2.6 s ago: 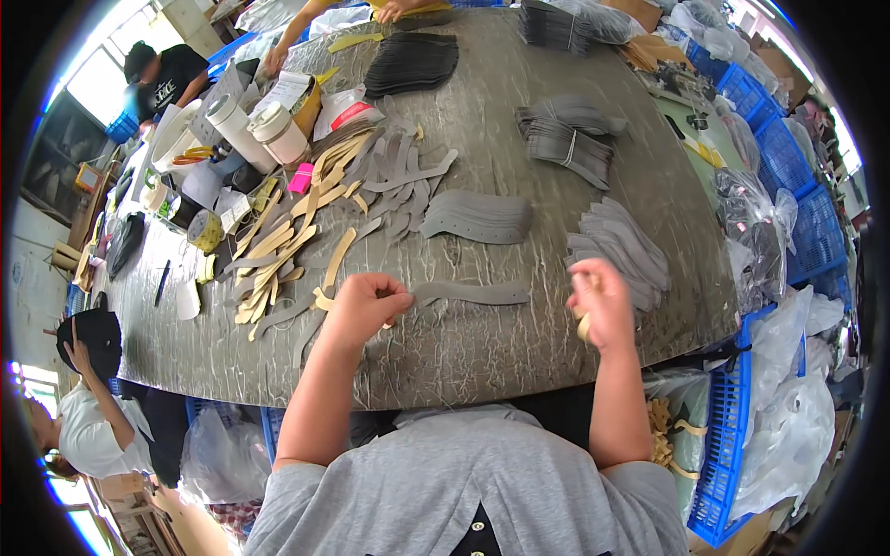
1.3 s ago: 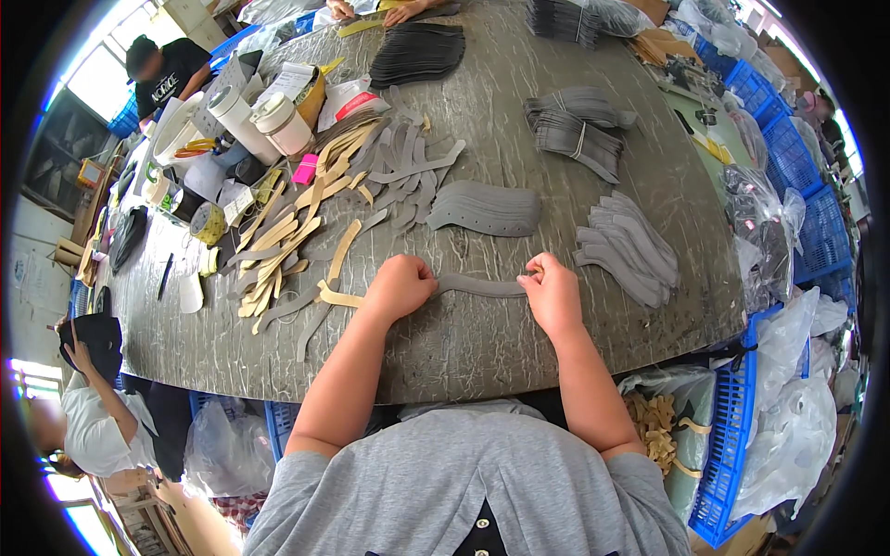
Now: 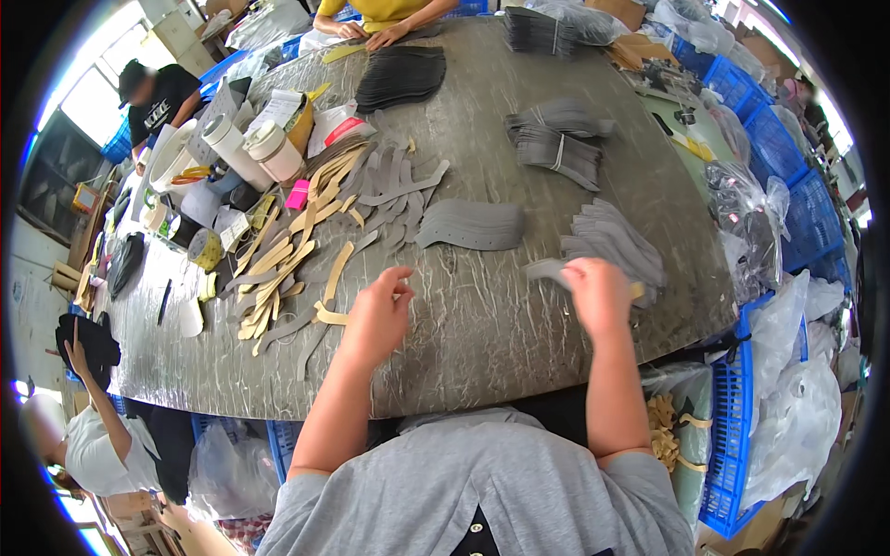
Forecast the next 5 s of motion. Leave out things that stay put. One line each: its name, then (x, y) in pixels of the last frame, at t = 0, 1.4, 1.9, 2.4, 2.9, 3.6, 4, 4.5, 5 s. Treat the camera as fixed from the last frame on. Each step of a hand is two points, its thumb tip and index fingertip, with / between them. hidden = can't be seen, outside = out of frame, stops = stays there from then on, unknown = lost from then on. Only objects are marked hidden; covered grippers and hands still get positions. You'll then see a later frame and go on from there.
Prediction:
curved grey strip: (559, 272) hidden hidden (430, 344) (446, 337) (463, 338) stops
bunch of tan backing papers: (636, 291) (474, 384) (460, 341) (460, 345) (514, 316) (536, 353) (533, 357) (522, 319) (517, 324)
left hand: (412, 296)/(412, 278) (488, 406)/(478, 315) (456, 400)/(450, 293) (453, 363)/(449, 295) (428, 342)/(421, 337) (414, 343)/(410, 345) stops
right hand: (567, 273)/(569, 268) (442, 360)/(436, 354) (437, 352)/(431, 349) (444, 351)/(441, 352) (545, 287)/(532, 297) (508, 322)/(515, 317) (502, 327)/(511, 325) stops

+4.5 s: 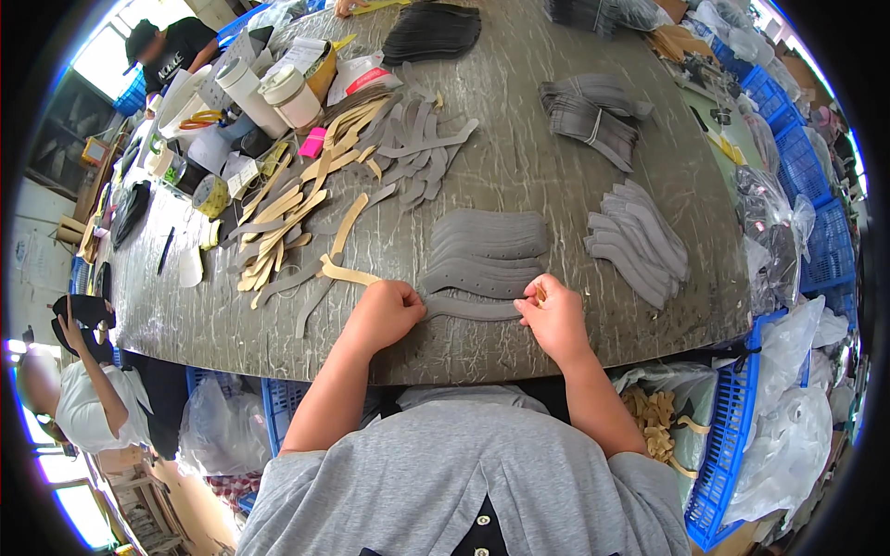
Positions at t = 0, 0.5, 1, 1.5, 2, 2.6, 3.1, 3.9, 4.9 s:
curved grey strip: (473, 309) (472, 309) (467, 311) (494, 286) hidden hidden hidden hidden hidden
curved grey strip: hidden hidden hidden (630, 255) (396, 327) (479, 317) (470, 326) (469, 322) (401, 284)
bunch of tan backing papers: (540, 295) (533, 299) (563, 333) hidden hidden (500, 350) (515, 350) (663, 363) hidden
left hand: (420, 310)/(414, 310) (421, 311)/(414, 309) (426, 312)/(419, 309) (457, 309)/(444, 275) (507, 398)/(505, 291) (471, 299)/(492, 275) (474, 320)/(498, 309) (406, 307)/(401, 302) (337, 296)/(334, 296)
right hand: (517, 301)/(527, 296) (516, 304)/(530, 300) (500, 330)/(490, 311) (615, 268)/(619, 256) (461, 345)/(452, 339) (500, 314)/(499, 318) (488, 327)/(483, 324) (683, 343)/(686, 345) (592, 297)/(591, 274)

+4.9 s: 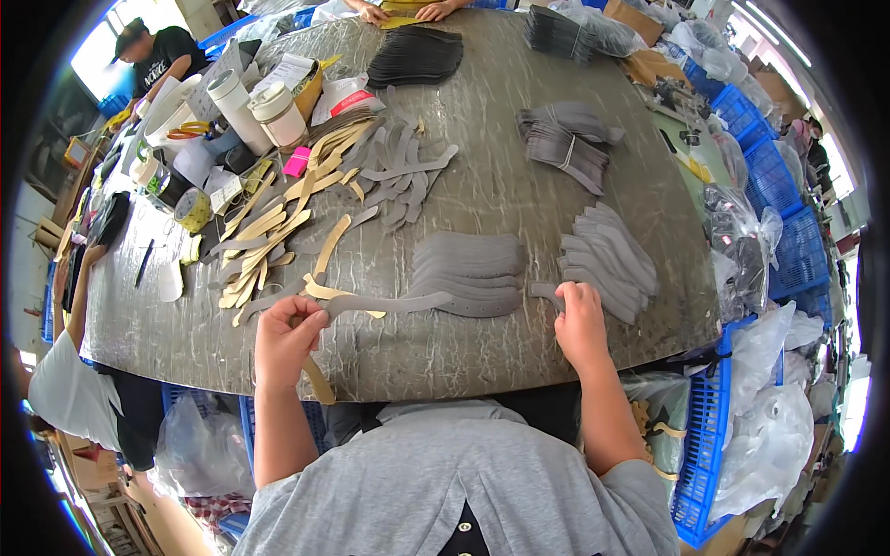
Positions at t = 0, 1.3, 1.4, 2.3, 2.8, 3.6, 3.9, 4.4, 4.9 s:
curved grey strip: (385, 303) (451, 339) (450, 339) (452, 340) (441, 336) (447, 333) hidden hidden hidden
curved grey strip: hidden hidden hidden hidden hidden hidden (591, 281) (379, 344) (451, 347)
left hand: (323, 314)/(320, 313) (396, 335)/(392, 337) (397, 336)/(393, 338) (401, 341)/(395, 339) (403, 339)/(395, 336) (409, 339)/(410, 331) (421, 338)/(408, 299) (480, 418)/(478, 311) (430, 315)/(435, 293)
right hand: (565, 314)/(565, 292) (500, 334)/(505, 327) (500, 334)/(505, 328) (498, 334)/(506, 324) (462, 358)/(466, 333) (476, 345)/(473, 322) (586, 294)/(592, 279) (435, 369)/(426, 363) (489, 324)/(483, 323)

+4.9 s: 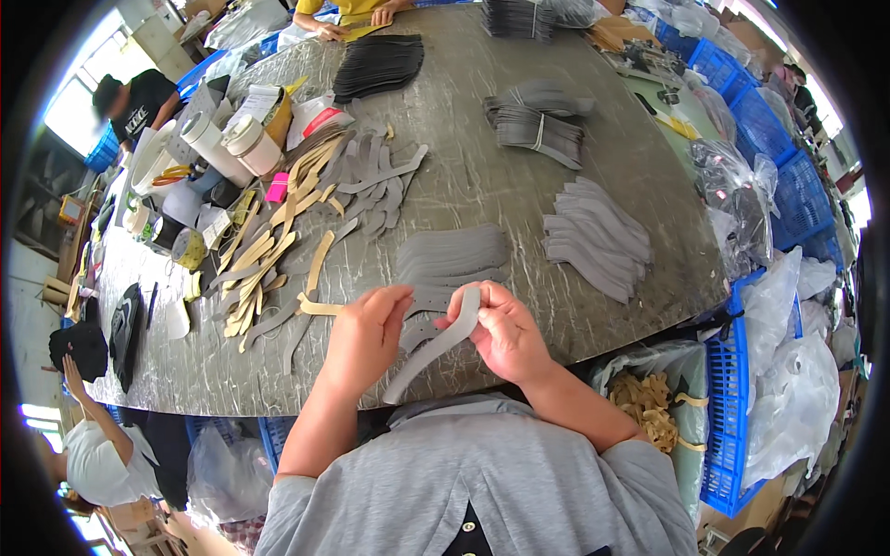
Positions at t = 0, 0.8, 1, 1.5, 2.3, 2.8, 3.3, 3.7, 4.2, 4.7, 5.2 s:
curved grey strip: (437, 345) (450, 328) (455, 327) (457, 329) (457, 329) (461, 329) (462, 301) hidden hidden hidden hidden
curved grey strip: hidden hidden hidden hidden hidden hidden hidden (378, 348) (431, 354) (558, 327) (525, 348)
bunch of tan backing papers: hidden (532, 345) (532, 341) (522, 320) hidden hidden hidden hidden (470, 360) (559, 295) (515, 328)
left hand: (415, 316)/(417, 294) (390, 332)/(389, 332) (405, 336)/(401, 336) (412, 337)/(403, 335) (412, 337)/(405, 335) (415, 338)/(412, 332) (454, 348)/(430, 297) (481, 403)/(464, 304) (419, 297)/(431, 289) (390, 316)/(383, 312) (401, 306)/(398, 308)
right hand: (473, 317)/(465, 316) (511, 315)/(512, 303) (502, 316)/(509, 311) (502, 317)/(511, 310) (505, 317)/(513, 304) (461, 348)/(453, 331) (509, 299)/(503, 290) (434, 356)/(428, 349) (469, 311)/(463, 316) (599, 243)/(598, 256) (500, 295)/(505, 288)

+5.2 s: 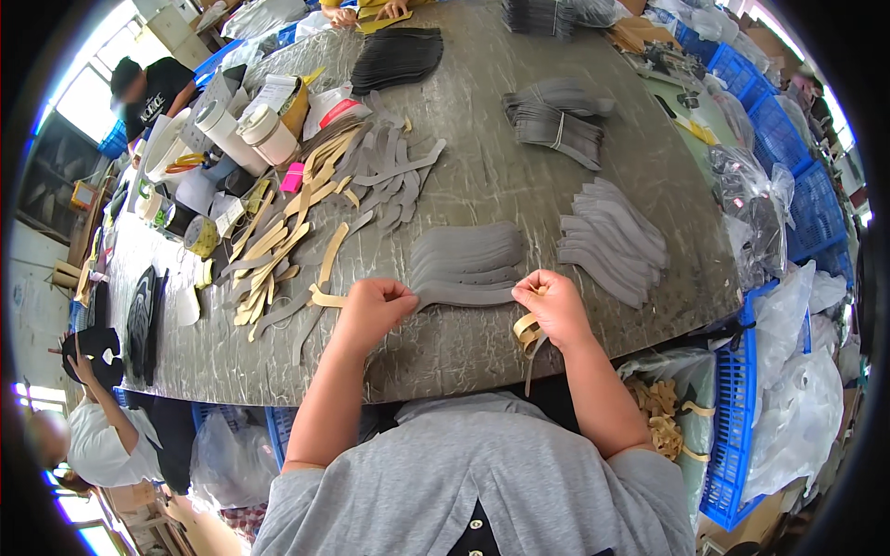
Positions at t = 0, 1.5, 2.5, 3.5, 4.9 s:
curved grey strip: (535, 349) hidden (551, 360) hidden (475, 374)
bunch of tan backing papers: (527, 328) (524, 342) (543, 332) (509, 321) (505, 364)
left hand: (413, 302)/(410, 303) (414, 303)/(407, 303) (422, 309)/(418, 304) (474, 343)/(479, 321) (478, 347)/(488, 329)
right hand: (514, 295)/(518, 287) (509, 294)/(521, 287) (527, 298)/(534, 298) (554, 267)/(537, 279) (500, 331)/(491, 334)

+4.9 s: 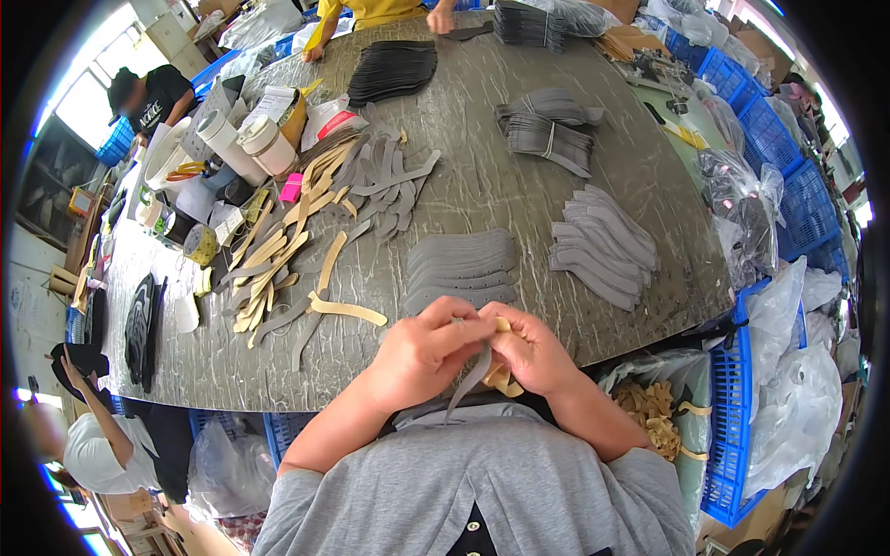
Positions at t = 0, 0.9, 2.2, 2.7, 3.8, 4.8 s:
curved grey strip: (471, 375) (463, 301) (460, 301) (454, 299) hidden hidden
curved grey strip: hidden hidden hidden hidden (384, 334) (474, 320)
left hand: (474, 349)/(483, 331) (402, 305)/(398, 306) (413, 307)/(409, 304) (413, 304)/(408, 304) (502, 370)/(482, 284) (447, 300)/(452, 289)
right hand: (495, 333)/(487, 337) (552, 312)/(556, 309) (504, 292)/(514, 290) (479, 321)/(479, 302) (453, 347)/(448, 337) (487, 325)/(486, 325)

